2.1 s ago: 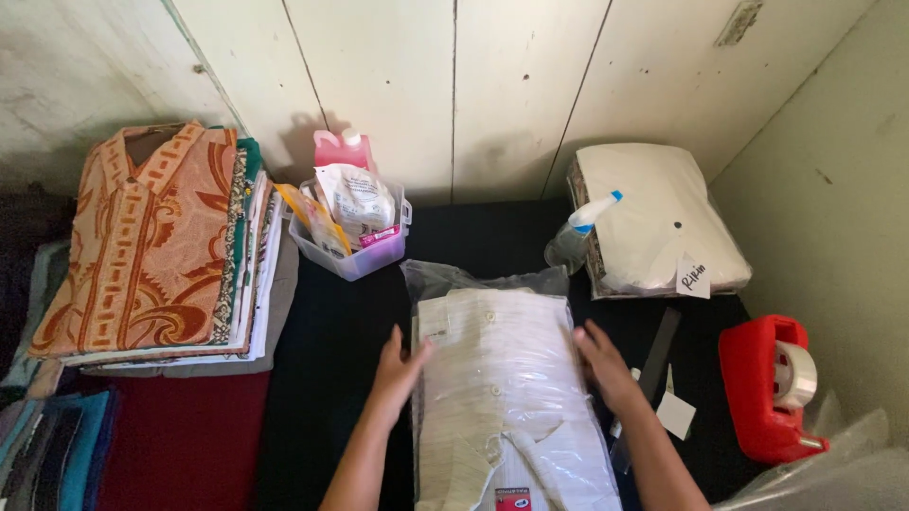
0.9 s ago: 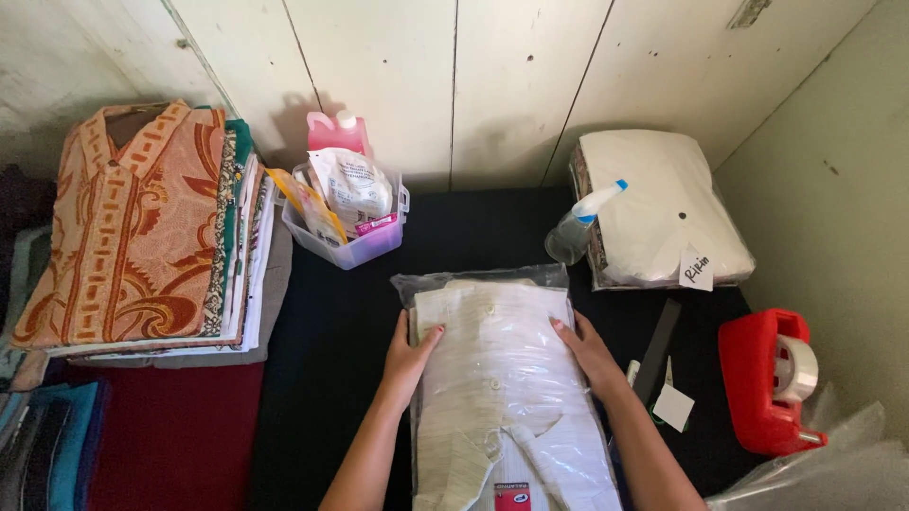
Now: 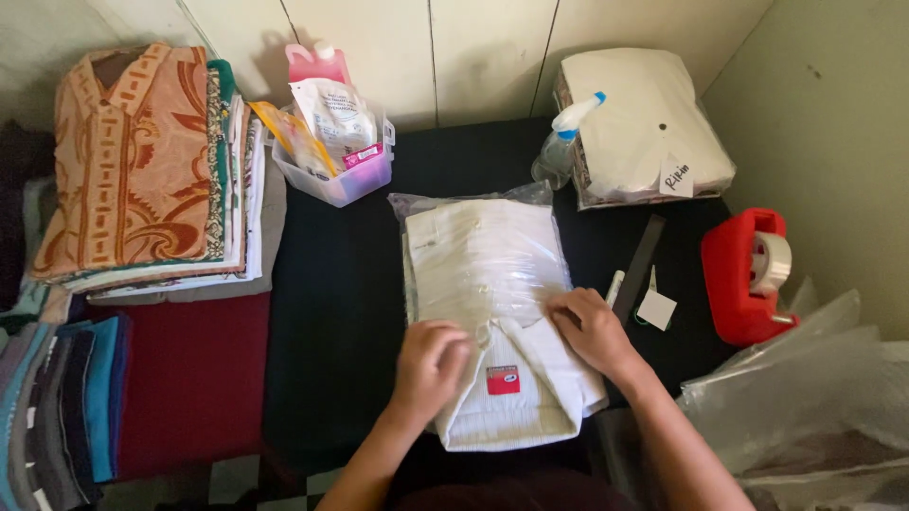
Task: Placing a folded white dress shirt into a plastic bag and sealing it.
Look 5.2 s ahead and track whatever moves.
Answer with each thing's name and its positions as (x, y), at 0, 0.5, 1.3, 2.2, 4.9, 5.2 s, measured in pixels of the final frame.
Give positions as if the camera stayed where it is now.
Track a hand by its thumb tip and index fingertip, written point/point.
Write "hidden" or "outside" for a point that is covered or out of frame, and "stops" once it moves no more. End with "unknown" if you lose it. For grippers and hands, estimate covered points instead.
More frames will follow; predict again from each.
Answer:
left hand: (463, 344)/(462, 339) (542, 397)/(537, 362) (476, 384)/(474, 376) (410, 405)/(412, 396) (416, 392)/(421, 386) (414, 410)/(416, 405)
right hand: (555, 316)/(551, 308) (560, 318)/(558, 314) (553, 385)/(554, 380) (598, 382)/(597, 375) unknown

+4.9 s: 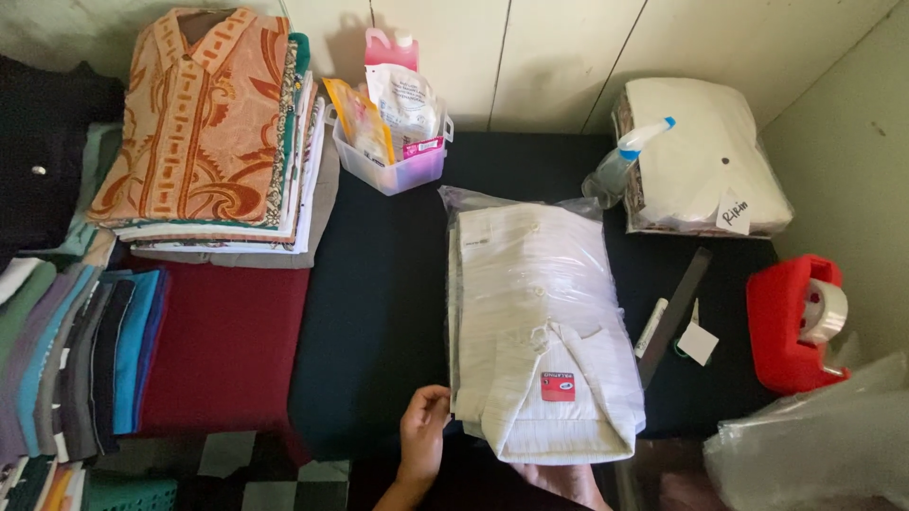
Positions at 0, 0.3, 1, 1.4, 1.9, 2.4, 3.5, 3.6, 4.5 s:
folded white dress shirt stack: hidden hidden (534, 320) (533, 319) (530, 306) (535, 315) (538, 302) (536, 297) (529, 292)
clear plastic bag: (535, 305) (532, 306) (533, 312) (531, 317) (534, 314) (537, 320) (542, 334) (538, 331) (538, 352)
left hand: (443, 398)/(449, 393) (440, 416)/(442, 411) (468, 425)/(469, 418) (465, 463)/(467, 442) outside/(531, 462) (606, 463)/(636, 446) (474, 441)/(445, 409) (479, 443)/(469, 426) (447, 493)/(450, 448)

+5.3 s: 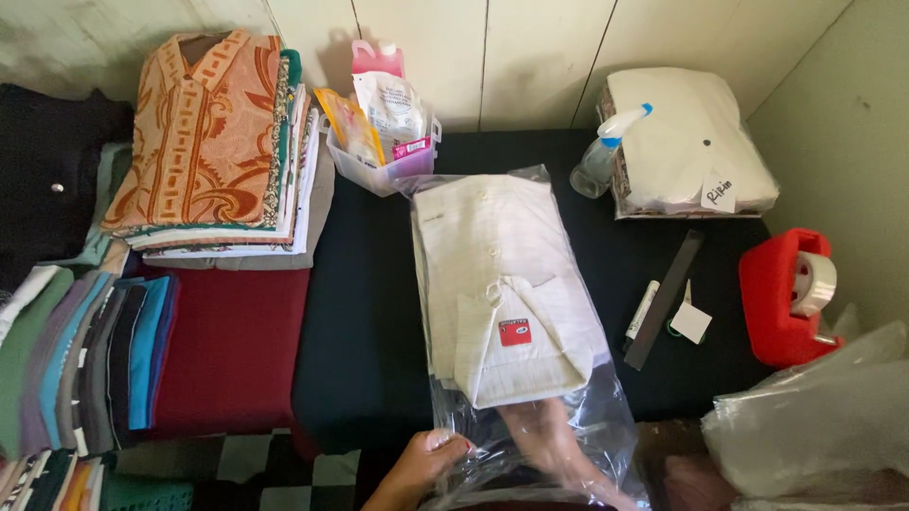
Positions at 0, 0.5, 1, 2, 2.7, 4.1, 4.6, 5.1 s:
clear plastic bag: (514, 329) (516, 329) (504, 333) (516, 332) (514, 330) (509, 284) stops
clear spray bottle with white and blue nozzle: (602, 155) (602, 155) (602, 155) (602, 155) (602, 155) (678, 168) (731, 266) (729, 259)
left hand: (465, 444)/(470, 454) (441, 410)/(421, 382) (445, 369)/(416, 344) (460, 349)/(442, 322) (415, 376)/(421, 368) (664, 175)/(656, 160) (675, 207)/(680, 182) (438, 193)/(426, 183)
right hand: (533, 376)/(511, 366) (533, 396)/(518, 380) unknown

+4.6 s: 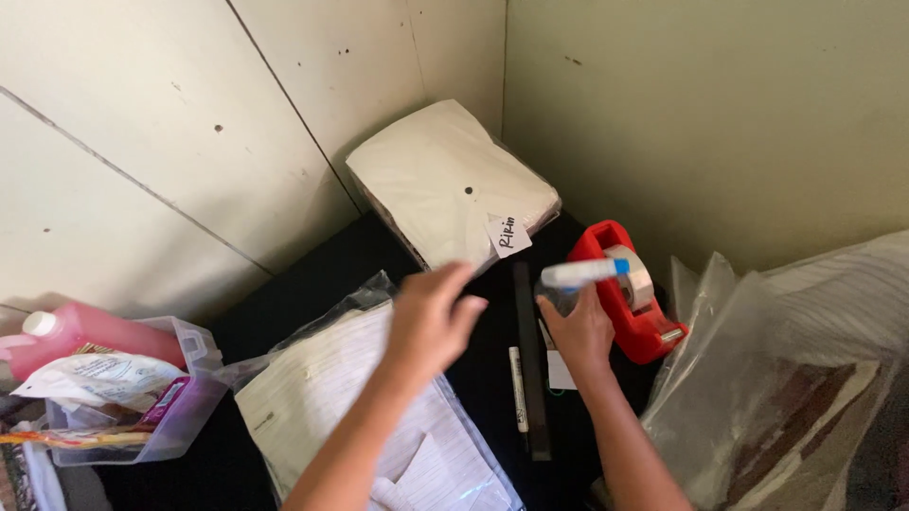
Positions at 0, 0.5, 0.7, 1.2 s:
left hand: (480, 300)/(468, 268) (237, 399)/(217, 392) (224, 403)/(246, 397) (233, 398)/(270, 392)
right hand: (538, 303)/(575, 280) (531, 335)/(550, 320) (450, 326)/(453, 310) (396, 298)/(390, 310)

